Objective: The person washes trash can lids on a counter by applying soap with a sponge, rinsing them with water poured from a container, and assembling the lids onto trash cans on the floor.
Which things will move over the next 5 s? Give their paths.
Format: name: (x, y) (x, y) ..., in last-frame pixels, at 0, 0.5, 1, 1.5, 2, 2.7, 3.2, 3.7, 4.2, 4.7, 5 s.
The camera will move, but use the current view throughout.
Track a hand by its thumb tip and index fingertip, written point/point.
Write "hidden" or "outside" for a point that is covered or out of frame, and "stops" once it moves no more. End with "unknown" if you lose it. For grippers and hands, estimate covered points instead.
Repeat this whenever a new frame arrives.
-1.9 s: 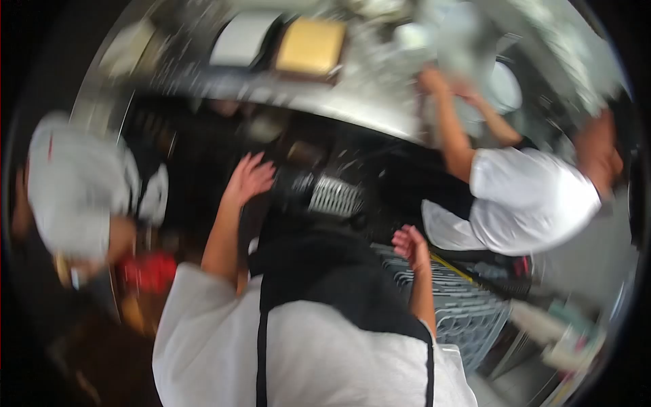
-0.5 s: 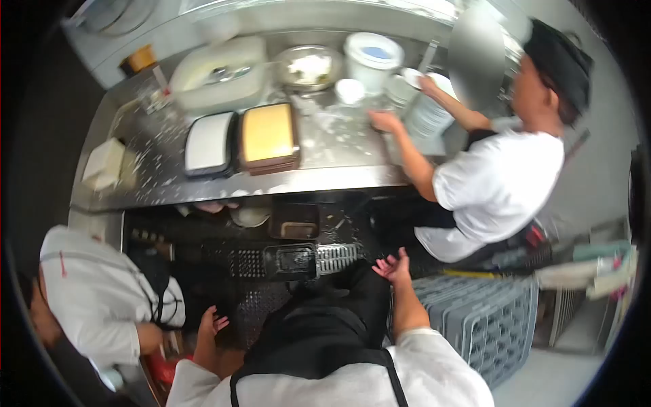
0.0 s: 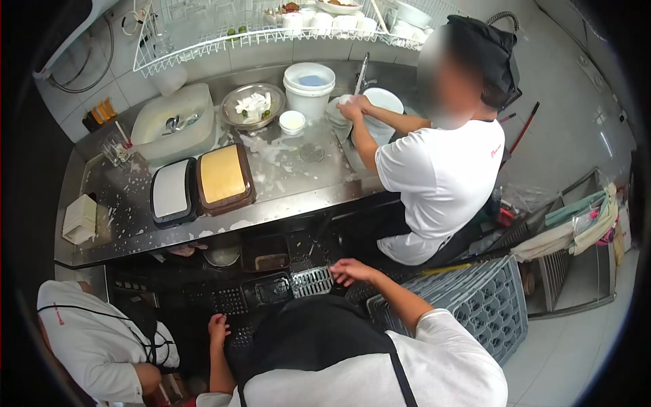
brown trash can lid with yellow flap: (223, 176) (223, 176) (223, 176) (223, 176) (223, 176) (223, 176) (230, 169) (268, 156) (283, 148) (288, 147) (288, 145)
left hand: (225, 317)/(223, 315) (244, 327)/(244, 326) (244, 350)/(246, 350) (235, 343)/(235, 342) (236, 327)/(237, 326) (233, 303)/(229, 299) (261, 193)/(249, 183) (302, 173)/(296, 156) (310, 161)/(295, 145) (313, 155)/(301, 142) (312, 153)/(302, 139)
right hand: (333, 268)/(334, 272) (376, 252)/(377, 257) (379, 282)/(383, 285) (381, 286)/(379, 285) (384, 299)/(382, 298) (383, 283)/(384, 286) (377, 190)/(376, 193) (401, 158)/(399, 161) (418, 142)/(419, 142) (443, 145)/(441, 142) (448, 144)/(446, 140)

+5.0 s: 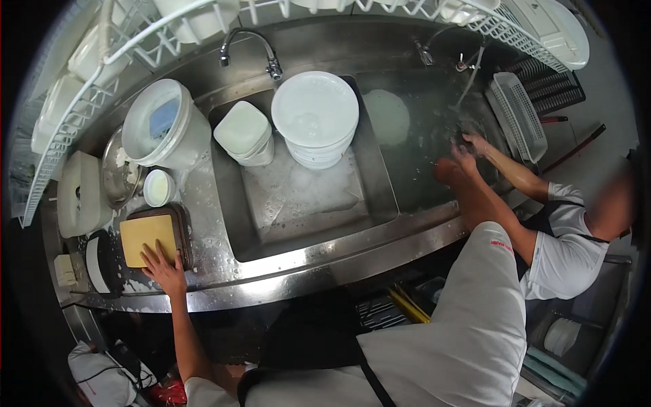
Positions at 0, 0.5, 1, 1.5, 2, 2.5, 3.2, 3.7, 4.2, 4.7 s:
brown trash can lid with yellow flap: (152, 239) (152, 239) (151, 239) (151, 240) (154, 239) (146, 251) (138, 252) (134, 255) (126, 256) (119, 261)
translucent plastic jug scoop: hidden hidden hidden (401, 152) (394, 127) (406, 148) (175, 235) (150, 252) (146, 261) (169, 257)
left hand: (175, 253)/(156, 241) (174, 252)/(156, 241) (175, 253)/(156, 241) (175, 252)/(155, 240) (155, 249)/(135, 246) (148, 250)/(131, 248) (125, 226)/(116, 233) (121, 233)/(112, 233) (147, 225)/(139, 210) (131, 226)/(125, 216)
right hand: (454, 153)/(452, 144) (426, 162)/(429, 160) (427, 162)/(442, 158) (409, 167)/(407, 173) (417, 146)/(416, 149) (443, 147)/(438, 149) (204, 198)/(210, 205) (172, 222)/(182, 235) (163, 229)/(179, 241) (198, 233)/(209, 252)

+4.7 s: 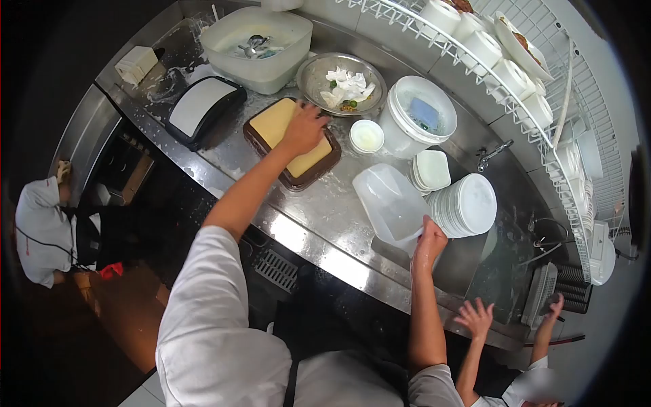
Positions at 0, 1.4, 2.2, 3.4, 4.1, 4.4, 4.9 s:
brown trash can lid with yellow flap: (291, 140) (286, 139) (286, 139) (351, 179) (342, 183) (348, 186) (338, 170)
black trash can lid with white flap: (203, 108) (215, 118) (213, 105) (238, 135) stops
translucent plastic jug scoop: (393, 206) (341, 195) (270, 87) (528, 256) stops
blue and green sponge: (423, 114) (423, 114) (423, 114) (414, 110) (356, 105) (360, 123) (416, 106)
left hand: (323, 133)/(327, 120) (235, 129)/(221, 113) (250, 122)/(241, 105) (315, 164)/(305, 147) (350, 156)/(336, 140) (365, 197)/(355, 164) (345, 139)/(328, 130)
right hand: (427, 215)/(422, 232) (384, 198)/(387, 220) (281, 82)/(303, 94) (417, 123)/(415, 98) (345, 119)/(352, 107) (354, 131)/(360, 121) (414, 113)/(424, 103)

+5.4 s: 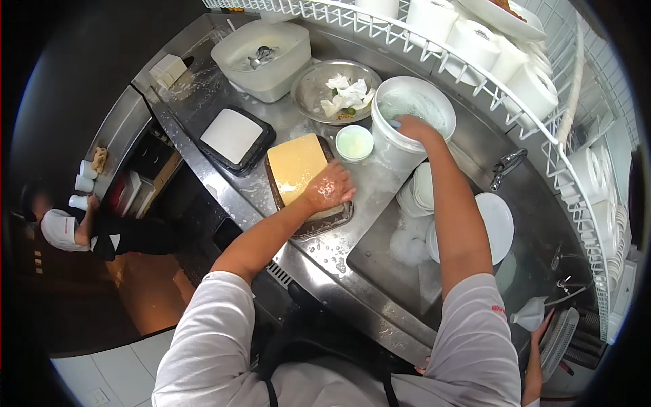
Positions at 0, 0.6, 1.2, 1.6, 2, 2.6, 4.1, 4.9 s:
brown trash can lid with yellow flap: (304, 180) (300, 191) (302, 184) (306, 178) (306, 164) (299, 179) (317, 193) (317, 193)
black trash can lid with white flap: (234, 137) (234, 137) (234, 137) (234, 137) (234, 137) (234, 137) (236, 142) (253, 141)
blue and green sponge: (397, 123) (398, 116) (263, 140) (280, 152) (403, 172) (410, 111) (429, 121) (229, 98)
left hand: (353, 194)/(344, 188) (310, 137)/(301, 136) (276, 172)/(257, 170) (288, 164)/(277, 153) (331, 216)/(324, 202) (336, 185)/(330, 172) (241, 142)/(227, 119) (257, 121)/(242, 116)
right hand: (397, 135)/(399, 122) (402, 125)/(400, 114) (241, 143)/(250, 141) (256, 162)/(264, 155) (380, 168)/(384, 171) (406, 120)/(411, 103) (405, 127)/(415, 113) (191, 90)/(196, 90)

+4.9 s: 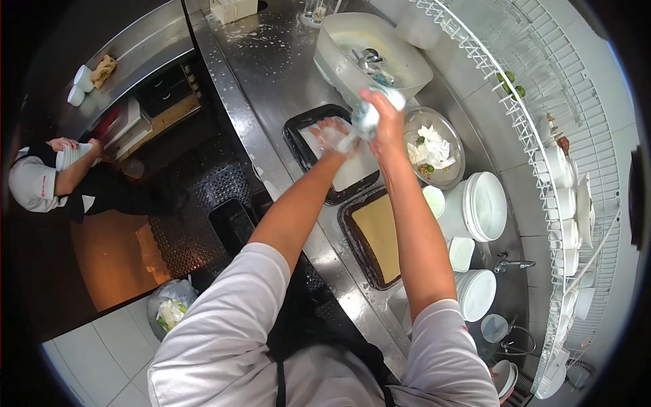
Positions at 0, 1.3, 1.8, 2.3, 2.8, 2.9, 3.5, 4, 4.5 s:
translucent plastic jug scoop: (494, 328) (494, 328) (494, 328) (493, 317) (477, 346) (472, 351) (470, 366) (455, 340) (337, 287)
blue and green sponge: (370, 114) (497, 183) (484, 208) stops
left hand: (358, 139)/(338, 121) (389, 135)/(393, 136) (342, 155)/(336, 137) (278, 245)/(267, 236) (237, 311)/(234, 306) (235, 309)/(233, 303) (232, 299)/(229, 296) (257, 258)/(253, 256) (241, 223)/(238, 224)
right hand: (368, 93)/(367, 94) (508, 184)/(515, 188) (459, 350)/(463, 351) (495, 324)/(499, 325) (461, 353)/(462, 359) (458, 354)/(458, 360) (468, 374)/(464, 378) (464, 357)/(462, 354) (387, 305)/(383, 309)

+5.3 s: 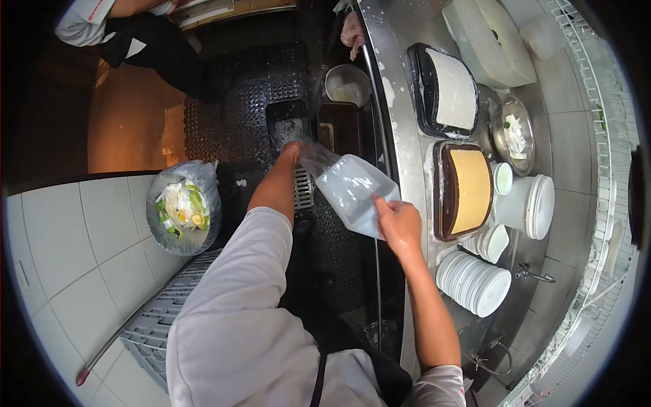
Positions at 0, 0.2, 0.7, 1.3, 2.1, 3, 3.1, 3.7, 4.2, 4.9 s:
translucent plastic jug scoop: (358, 194) (351, 190) (476, 347) (457, 339) (470, 363) (360, 211) (355, 207) (355, 194) (424, 262) (460, 369)
left hand: (304, 139)/(310, 142) (294, 143)/(299, 147) (265, 192)/(263, 190) (156, 238)/(156, 233) (203, 305)/(194, 298) (188, 340)/(188, 336) (188, 340)/(187, 338) (189, 342)/(189, 342) (189, 336)/(190, 335) (372, 308)/(360, 301)
right hand: (378, 197)/(382, 222) (359, 185)/(366, 212) (475, 353)/(461, 367) (446, 330)/(436, 331) (463, 372)/(455, 374) (378, 232)/(368, 244) (372, 222)/(362, 234) (376, 178)/(365, 191) (454, 279)/(434, 284) (446, 351)/(445, 355)

